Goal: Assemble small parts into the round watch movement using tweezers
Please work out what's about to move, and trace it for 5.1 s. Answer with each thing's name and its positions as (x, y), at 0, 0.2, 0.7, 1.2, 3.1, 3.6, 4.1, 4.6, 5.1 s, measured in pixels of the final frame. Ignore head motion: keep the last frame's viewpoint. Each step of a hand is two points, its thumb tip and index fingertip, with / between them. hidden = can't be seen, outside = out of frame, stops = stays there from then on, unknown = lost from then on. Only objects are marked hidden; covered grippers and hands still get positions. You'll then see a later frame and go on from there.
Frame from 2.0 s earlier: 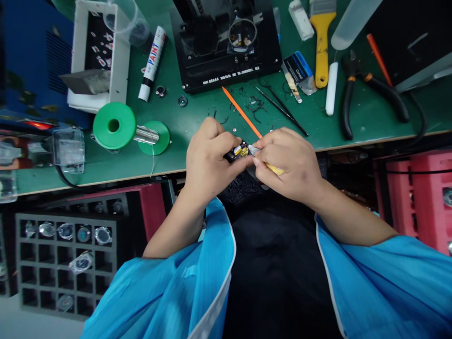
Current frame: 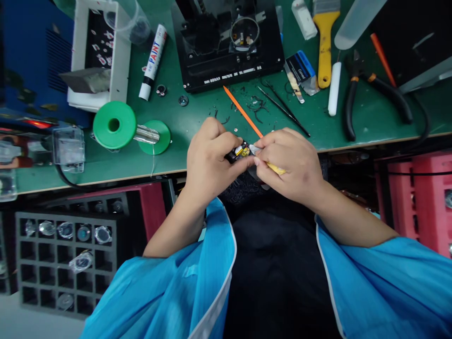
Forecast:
round black watch movement with yellow and white parts: (239, 150) (239, 150) (239, 150) (239, 150) hidden hidden outside (216, 9) (223, 17)
yellow-handled craft knife: (272, 167) (272, 167) (272, 167) (273, 167) (288, 136) (342, 90) hidden outside (268, 8)
right hand: (256, 158)/(260, 168) (256, 158)/(260, 168) (257, 159)/(261, 168) (258, 159)/(262, 169) (263, 142)/(262, 137) (317, 80)/(304, 76) unknown

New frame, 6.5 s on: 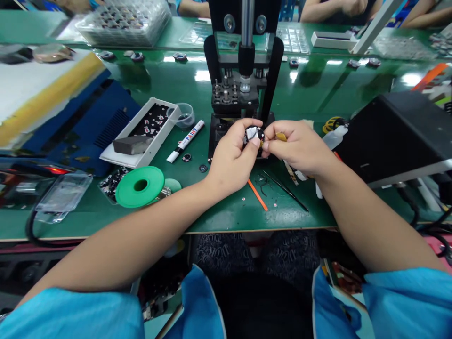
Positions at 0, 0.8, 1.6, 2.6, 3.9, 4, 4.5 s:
round black watch movement with yellow and white parts: (254, 137) (254, 138) (254, 139) (263, 132) (259, 135) (261, 134) (264, 135)
yellow-handled craft knife: (281, 137) (283, 134) (282, 135) (289, 141) (286, 144) (287, 143) (287, 129)
left hand: (255, 140)/(261, 127) (260, 137)/(261, 127) (263, 139)/(261, 126) (272, 145)/(264, 110) (265, 140)/(269, 124) (263, 139)/(270, 125) (265, 140)/(277, 132)
right hand: (264, 147)/(266, 150) (267, 142)/(270, 143) (264, 145)/(265, 144) (264, 132)/(279, 133) (258, 124)/(273, 143) (260, 120)/(276, 141) (259, 122)/(279, 135)

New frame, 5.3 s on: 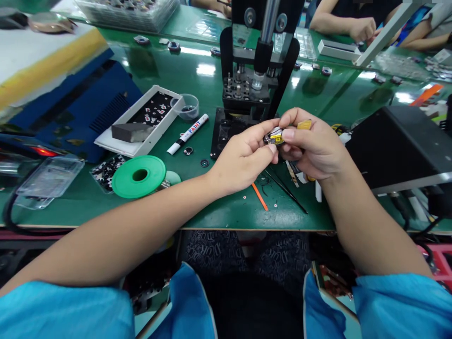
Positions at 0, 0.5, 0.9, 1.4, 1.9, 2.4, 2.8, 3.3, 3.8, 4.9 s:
left hand: (279, 151)/(291, 125) (282, 152)/(293, 131) (279, 153)/(289, 124) (278, 155)/(290, 128) (276, 155)/(286, 121) (277, 150)/(282, 113) (276, 147)/(282, 116) (271, 143)/(282, 117) (268, 138)/(280, 122) (272, 147)/(281, 125)

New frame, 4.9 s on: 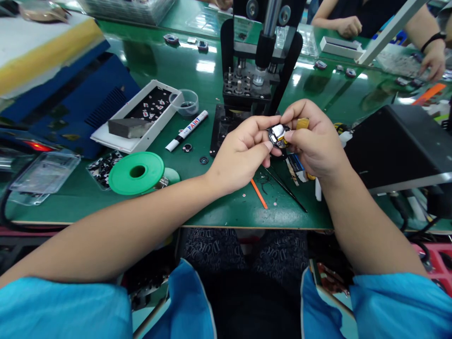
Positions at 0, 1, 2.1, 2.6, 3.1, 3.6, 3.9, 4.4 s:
round black watch movement with yellow and white parts: (279, 136) (278, 139) (277, 139) (276, 138) (277, 139) (272, 142) (271, 142) (277, 137)
yellow-handled craft knife: (302, 124) (300, 125) (299, 125) (300, 126) (298, 128) (292, 135) (292, 135) (301, 125)
left hand: (273, 144)/(282, 123) (269, 151)/(279, 126) (270, 150)/(278, 125) (267, 143)/(277, 125) (263, 150)/(265, 148) (261, 151)/(259, 151) (260, 150)/(258, 152) (260, 148)/(258, 147)
right hand: (280, 137)/(286, 124) (282, 139)/(283, 126) (280, 139)/(283, 126) (277, 135)/(282, 126) (277, 137)/(282, 131) (277, 146)/(275, 141) (275, 146)/(273, 140) (278, 137)/(281, 127)

